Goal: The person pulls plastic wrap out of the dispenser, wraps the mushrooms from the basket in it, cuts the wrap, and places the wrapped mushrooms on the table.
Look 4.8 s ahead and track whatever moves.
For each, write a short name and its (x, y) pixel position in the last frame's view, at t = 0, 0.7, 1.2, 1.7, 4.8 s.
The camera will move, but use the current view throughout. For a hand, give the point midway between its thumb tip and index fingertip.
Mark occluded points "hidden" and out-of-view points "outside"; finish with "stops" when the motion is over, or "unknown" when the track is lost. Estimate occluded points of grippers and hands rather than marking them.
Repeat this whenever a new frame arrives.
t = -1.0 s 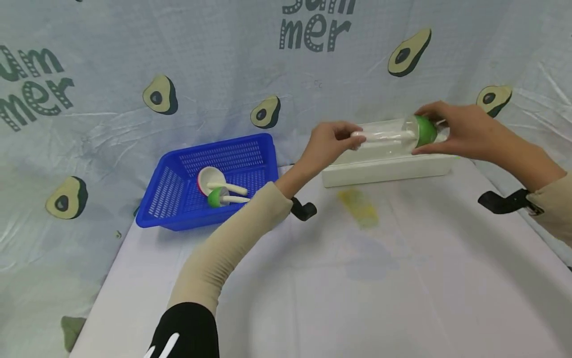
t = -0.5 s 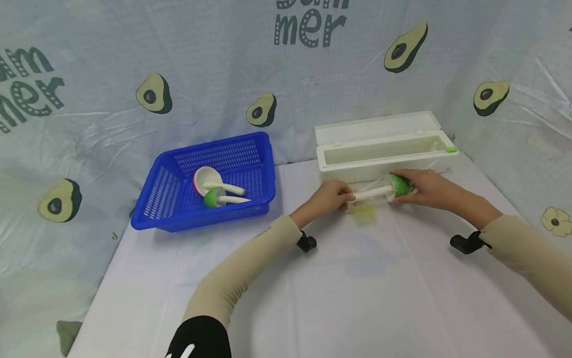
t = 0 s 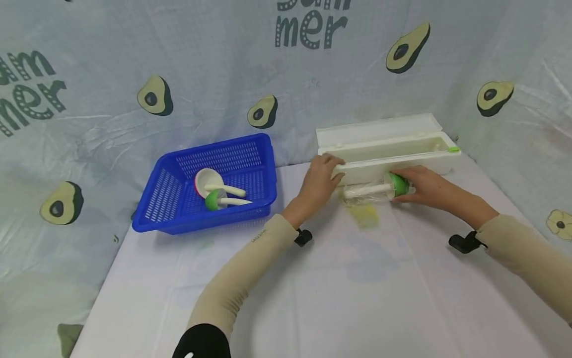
green-capped toy mushroom: (382, 188) (338, 198) stops
left hand: (342, 172) (331, 162) (328, 163) stops
right hand: (389, 187) (417, 175) (450, 151) unknown

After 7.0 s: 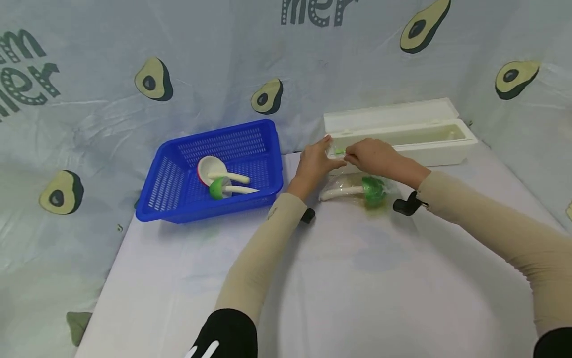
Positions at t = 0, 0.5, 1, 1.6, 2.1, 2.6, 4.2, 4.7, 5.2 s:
sheet of clear plastic wrap: (352, 178) (372, 181) (371, 180) (352, 176) (352, 176) (352, 176) (352, 176) (352, 176) (346, 183)
right hand: (344, 163) (366, 165) (357, 147) (353, 151) unknown

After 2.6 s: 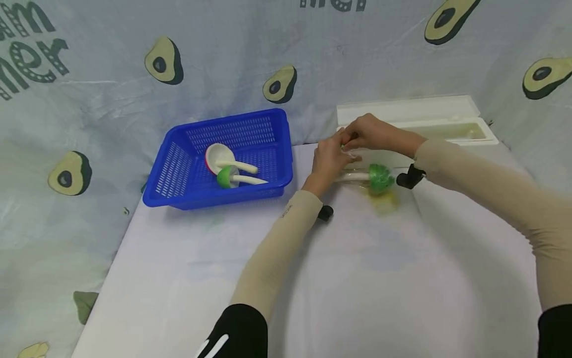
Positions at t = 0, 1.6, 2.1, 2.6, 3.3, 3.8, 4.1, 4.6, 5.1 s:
green-capped toy mushroom: (370, 178) (370, 178) (370, 178) (370, 178) (370, 178) (370, 178) (378, 205) (395, 202) (392, 199)
sheet of clear plastic wrap: (367, 171) (367, 171) (367, 171) (364, 181) (360, 200) (395, 223) (388, 213) (400, 216) (390, 213)
white plastic wrap dispenser: (415, 128) (415, 136) (419, 135) (422, 137) stops
left hand: (348, 143) (342, 149) (341, 149) (340, 150) (331, 168) (339, 174) (340, 172) (334, 202) (343, 204)

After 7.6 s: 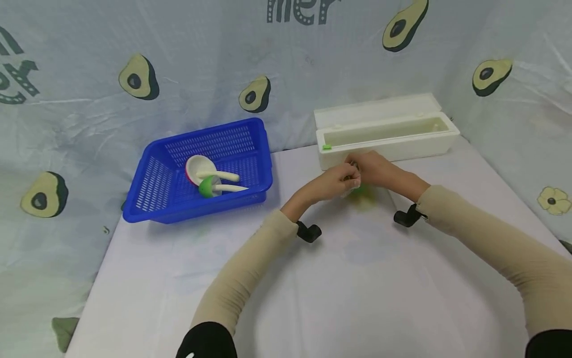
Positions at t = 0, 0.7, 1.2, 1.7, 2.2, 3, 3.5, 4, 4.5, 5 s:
sheet of clear plastic wrap: (350, 175) (357, 173) (359, 174) (361, 175) (357, 183) (346, 186) (346, 185) (344, 172) (348, 178) (352, 179)
left hand: (354, 184) (349, 187) (350, 193) (355, 175) (356, 180) (348, 178) (340, 187) (329, 180) (336, 180) (332, 191)
right hand: (344, 175) (345, 176) (358, 167) (362, 167) (352, 179) (353, 180) (349, 179) (347, 170) stops

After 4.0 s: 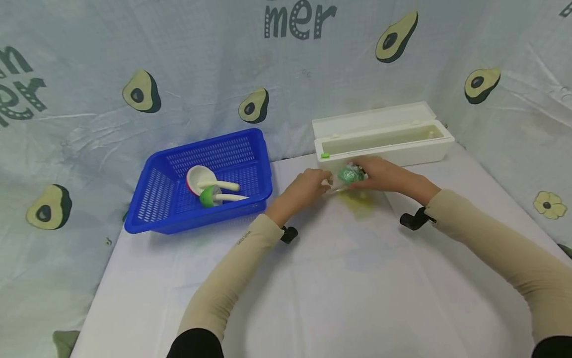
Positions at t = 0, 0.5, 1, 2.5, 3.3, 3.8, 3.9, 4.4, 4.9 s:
green-capped toy mushroom: (345, 178) (353, 186) (355, 186) (354, 181) (353, 183) (348, 182) (348, 182) (350, 183) (355, 182)
sheet of clear plastic wrap: (341, 179) (346, 185) (350, 185) (347, 183) (348, 181) (352, 176) (353, 176) (352, 177) (347, 181)
left hand: (327, 187) (334, 187) (331, 197) (342, 174) (350, 174) (343, 173) (342, 173) (344, 185) (343, 179)

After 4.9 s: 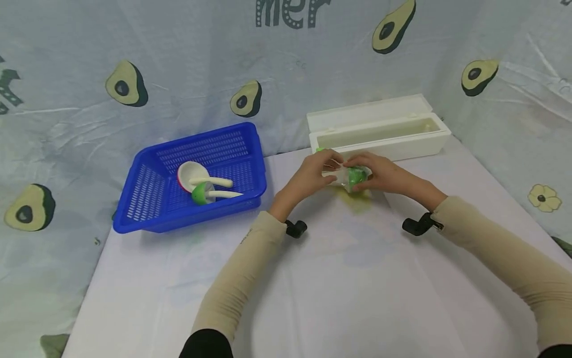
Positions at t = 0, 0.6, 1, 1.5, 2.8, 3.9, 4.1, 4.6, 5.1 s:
green-capped toy mushroom: (351, 178) (342, 176) (343, 176) (346, 176) (341, 177) (347, 180) (347, 183) (346, 185) (342, 191)
sheet of clear plastic wrap: (343, 177) (335, 177) (335, 178) (337, 178) (333, 177) (338, 181) (341, 183) (339, 185) (333, 190)
left hand: (339, 175) (321, 189) (317, 192) (320, 185) (315, 178) (335, 181) (336, 179) (334, 174) (331, 176)
right hand: (346, 179) (337, 175) (337, 171) (341, 166) (338, 165) (343, 171) (339, 174) (339, 177) (339, 180)

